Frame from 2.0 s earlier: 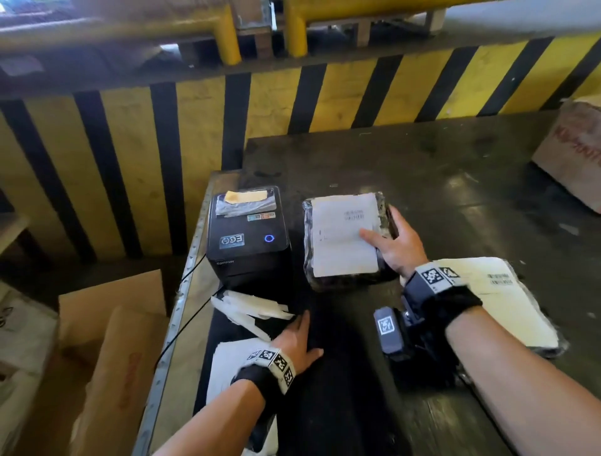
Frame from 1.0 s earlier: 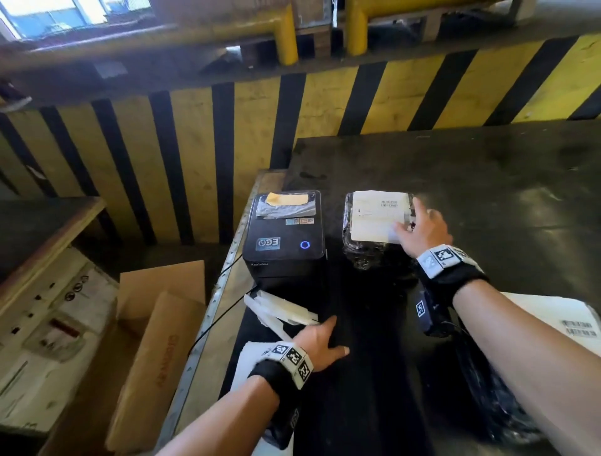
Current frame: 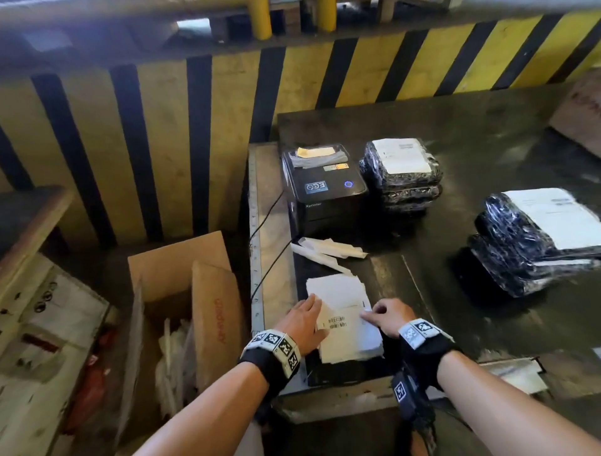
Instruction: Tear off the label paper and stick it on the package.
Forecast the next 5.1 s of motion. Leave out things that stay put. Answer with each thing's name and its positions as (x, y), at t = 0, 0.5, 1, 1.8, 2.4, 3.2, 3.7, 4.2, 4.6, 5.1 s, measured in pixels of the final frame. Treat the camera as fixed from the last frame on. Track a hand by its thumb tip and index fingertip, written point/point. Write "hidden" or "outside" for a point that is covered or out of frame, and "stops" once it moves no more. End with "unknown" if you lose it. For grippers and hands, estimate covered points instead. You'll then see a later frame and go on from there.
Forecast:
white shipping label: (342, 317) (367, 297) (366, 252) (341, 231) (345, 236) (382, 258) (390, 282) (366, 250) (357, 244) (319, 230)
left hand: (326, 330)/(320, 296) (337, 295)/(331, 262) (350, 232)/(357, 223) (331, 187)/(337, 182) (331, 187)/(337, 183) (373, 203)/(371, 200) (376, 211)/(378, 212) (350, 212)/(356, 213) (331, 209)/(341, 207) (280, 226)/(288, 223)
right hand: (360, 314)/(370, 320) (383, 287)/(379, 283) (377, 235)/(376, 220) (400, 215)/(395, 220) (398, 212)/(395, 223) (377, 216)/(376, 220) (375, 222)/(372, 224) (366, 217)/(366, 212) (354, 217)/(353, 210) (395, 231)/(395, 226)

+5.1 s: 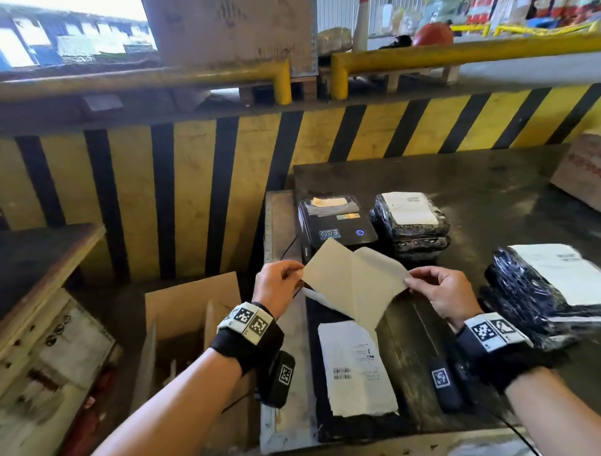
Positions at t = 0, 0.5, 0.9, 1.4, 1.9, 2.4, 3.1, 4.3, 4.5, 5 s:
white shipping label: (332, 275) (262, 281) (267, 310) (290, 292) (371, 271) (535, 247) outside (576, 266) (575, 267) (572, 272)
label backing paper: (378, 285) (379, 268) (360, 290) (357, 295) (386, 298) stops
left hand: (296, 270)/(304, 267) (222, 275)/(224, 272) (239, 275)/(241, 270) (266, 253)/(273, 250) (355, 222)/(362, 229) (484, 236)/(478, 231) (568, 250)/(572, 240) (529, 257)/(520, 247) (526, 257)/(517, 248) (527, 260)/(515, 248)
right hand: (405, 279)/(405, 274) (409, 249)/(411, 244) (363, 275)/(361, 271) (335, 265)/(332, 264) (378, 260)/(374, 253) (570, 241)/(569, 236) outside (584, 259)/(578, 249) (582, 260)/(576, 251) (576, 264)/(579, 253)

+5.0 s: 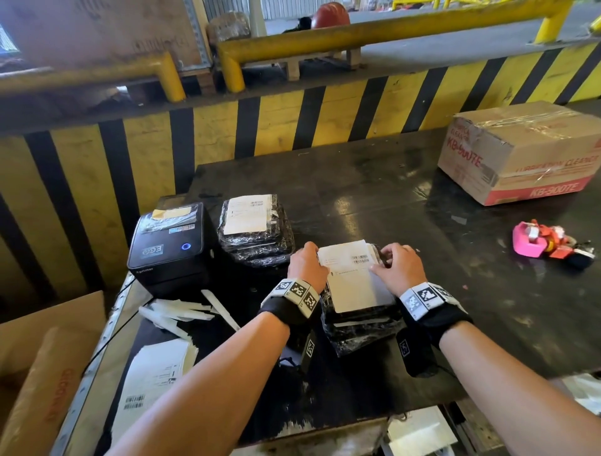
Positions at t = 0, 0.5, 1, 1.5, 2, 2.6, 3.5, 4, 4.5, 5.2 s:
left hand: (323, 266)/(318, 253) (340, 303)/(337, 271) (340, 302)/(337, 271) (340, 303)/(337, 271) (339, 303)/(336, 270) (340, 304)/(337, 272) (340, 309)/(331, 264) stops
right hand: (371, 266)/(380, 253) (335, 254)/(327, 249) (320, 254)/(321, 254) (331, 256)/(340, 254) (330, 265)/(338, 258) (343, 272)/(340, 259) (344, 289)/(341, 272) (336, 297)/(340, 275) (332, 302)/(338, 280) (349, 308)/(346, 291)

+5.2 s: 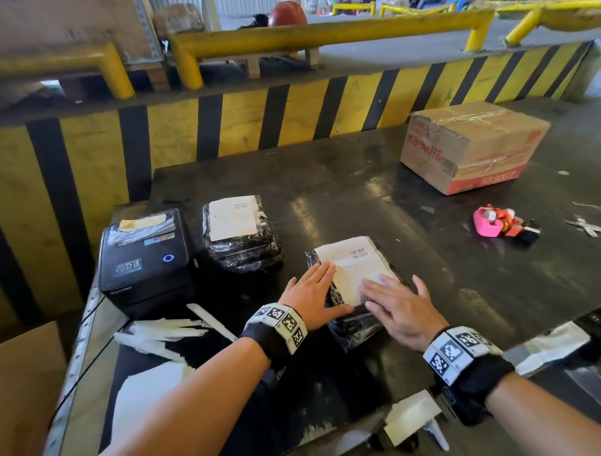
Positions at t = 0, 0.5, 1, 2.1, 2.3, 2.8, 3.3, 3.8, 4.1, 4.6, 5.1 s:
black plastic-wrapped package: (355, 276) (355, 276) (355, 276) (354, 277) (352, 277) (350, 277) (342, 226) (307, 210) (304, 218) (308, 224) (310, 227)
white shipping label: (356, 270) (356, 270) (356, 270) (357, 271) (355, 271) (349, 271) (342, 220) (305, 206) (304, 215) (308, 221) (309, 223)
left hand: (351, 307)/(332, 261) (350, 312)/(331, 261) (349, 313)/(331, 261) (313, 345)/(286, 299) (300, 369)/(279, 326) (298, 367)/(281, 331) (277, 303)/(258, 282) (268, 290)/(247, 278) (270, 290)/(247, 278) (270, 289)/(248, 277) (261, 285)/(245, 277)
right hand: (366, 301)/(354, 286) (375, 318)/(364, 303) (381, 342)/(366, 312) (367, 286)/(393, 254) (362, 285)/(388, 251) (361, 272)/(384, 252) (353, 212)/(362, 211) (314, 202)/(322, 194) (315, 214)/(319, 205) (317, 224)/(322, 212) (313, 199)/(319, 184)

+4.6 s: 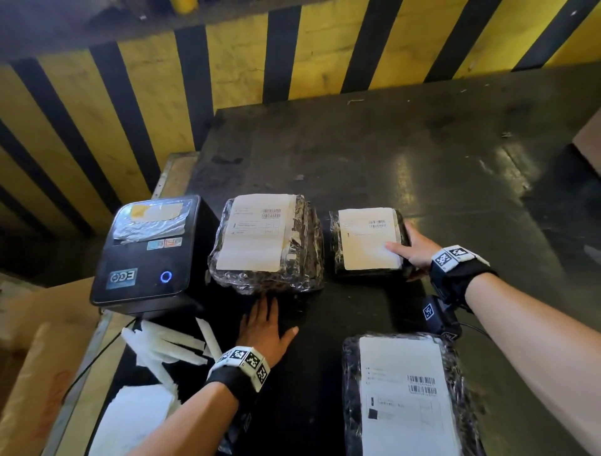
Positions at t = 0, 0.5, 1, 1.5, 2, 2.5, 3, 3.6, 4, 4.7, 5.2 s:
white shipping label: (133, 421) (133, 421) (133, 421) (144, 447) (159, 439) (141, 445) outside outside (29, 445) outside outside
left hand: (294, 325)/(273, 295) (278, 328)/(265, 302) (130, 410)/(134, 360) outside/(116, 421) outside/(118, 424) (73, 453)/(92, 396) (63, 449)/(87, 424) (5, 435)/(8, 411) outside outside outside
right hand: (383, 245)/(398, 222) (381, 224)/(401, 194) (158, 382)/(185, 329) outside (161, 454)/(175, 453) outside/(127, 449) (73, 448)/(79, 412) outside outside outside outside

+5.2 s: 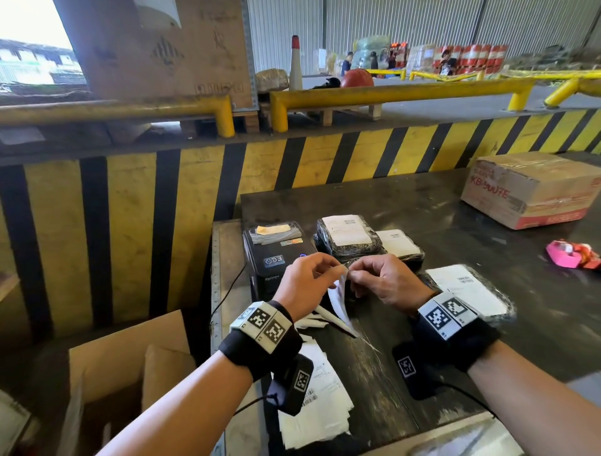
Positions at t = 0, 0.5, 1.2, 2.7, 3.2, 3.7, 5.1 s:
white shipping label: (342, 308) (355, 334) (351, 323) (332, 291) (334, 308) (329, 318) (366, 310)
left hand: (341, 266)/(340, 267) (345, 273)/(347, 273) (334, 270)/(342, 266) (315, 254)/(317, 253) (337, 270)/(336, 263) (339, 283)/(338, 275) (346, 268)/(347, 267)
right hand: (347, 274)/(345, 281) (344, 284)/(340, 285) (334, 290)/(339, 281) (367, 267)/(367, 269) (343, 257)/(342, 260) (344, 273)/(342, 278) (351, 274)/(348, 278)

